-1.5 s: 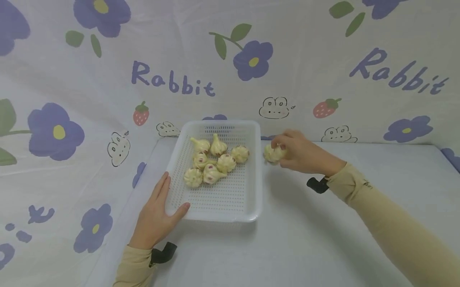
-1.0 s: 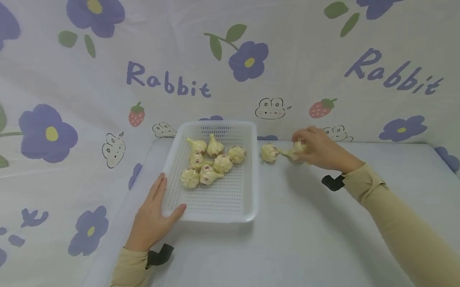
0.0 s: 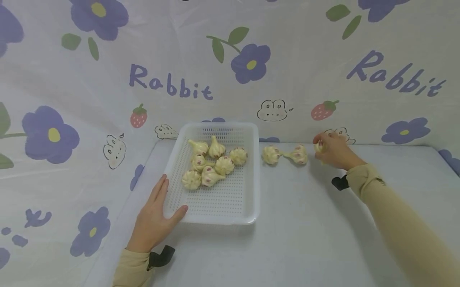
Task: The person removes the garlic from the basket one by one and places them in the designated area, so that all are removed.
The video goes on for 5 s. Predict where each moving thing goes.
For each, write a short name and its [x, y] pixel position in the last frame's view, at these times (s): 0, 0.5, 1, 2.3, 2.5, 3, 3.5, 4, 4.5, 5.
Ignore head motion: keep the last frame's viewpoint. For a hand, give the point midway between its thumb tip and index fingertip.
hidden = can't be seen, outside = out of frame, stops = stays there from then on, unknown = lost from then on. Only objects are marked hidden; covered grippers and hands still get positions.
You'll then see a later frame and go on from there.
garlic bulb with purple marks: [322, 148] [321, 154] [320, 156] stops
right hand: [311, 148] [310, 152] [309, 154] [313, 145] [308, 145] [293, 147] [278, 151] [263, 159] [253, 162] [237, 162]

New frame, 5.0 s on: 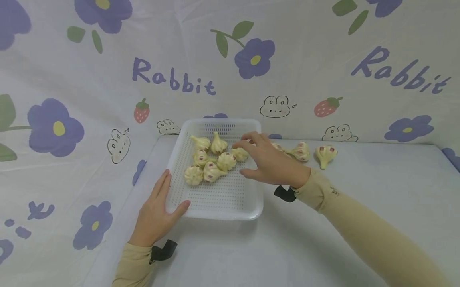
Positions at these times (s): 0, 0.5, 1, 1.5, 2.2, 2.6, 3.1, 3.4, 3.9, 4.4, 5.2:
right hand: [240, 159] [227, 160] [218, 160] [213, 162] [209, 170] [210, 172] [212, 175] [213, 178] [214, 178] [212, 175] [211, 168]

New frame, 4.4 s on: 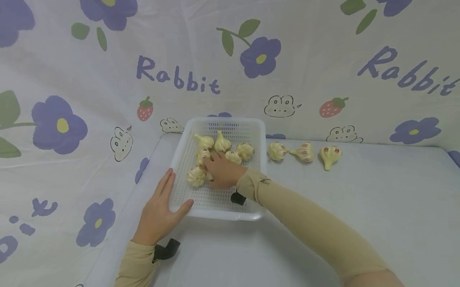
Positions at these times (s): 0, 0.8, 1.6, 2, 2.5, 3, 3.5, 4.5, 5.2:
garlic bulb with purple marks: [210, 174] [209, 168] [225, 162] [237, 162] [251, 161] [264, 161] [275, 161] [276, 170] [274, 173]
right hand: [215, 175] [215, 167] [228, 163] [238, 163] [251, 162] [263, 162] [272, 162] [272, 170] [271, 172]

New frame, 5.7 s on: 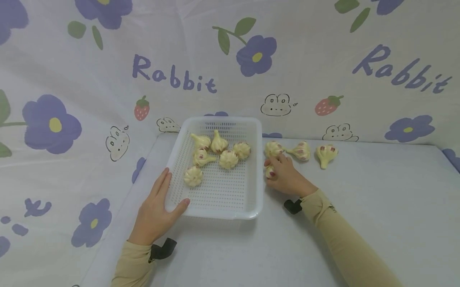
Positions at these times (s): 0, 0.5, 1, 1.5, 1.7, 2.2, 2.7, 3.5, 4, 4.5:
right hand: [267, 170] [269, 164] [269, 159] [256, 156] [250, 156] [232, 160] [217, 163] [200, 166] [196, 169] [197, 174]

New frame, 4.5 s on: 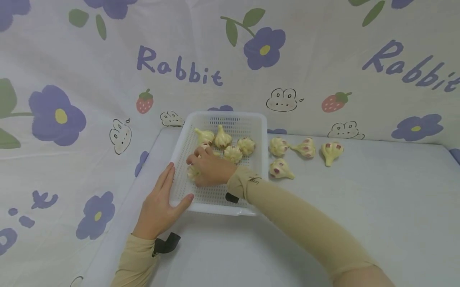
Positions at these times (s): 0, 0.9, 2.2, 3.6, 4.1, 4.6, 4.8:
pale garlic bulb: [195, 172] [196, 176] [199, 173] [231, 163] [255, 161] [280, 163] [290, 162]
right hand: [200, 169] [202, 177] [206, 174] [232, 164] [253, 162] [273, 162] [279, 162]

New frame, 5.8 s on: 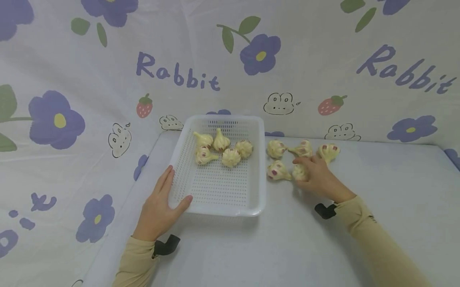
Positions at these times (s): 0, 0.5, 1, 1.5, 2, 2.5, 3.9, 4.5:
right hand: [293, 169] [293, 171] [293, 167] [292, 159] [280, 158] [265, 157] [226, 148] [221, 151]

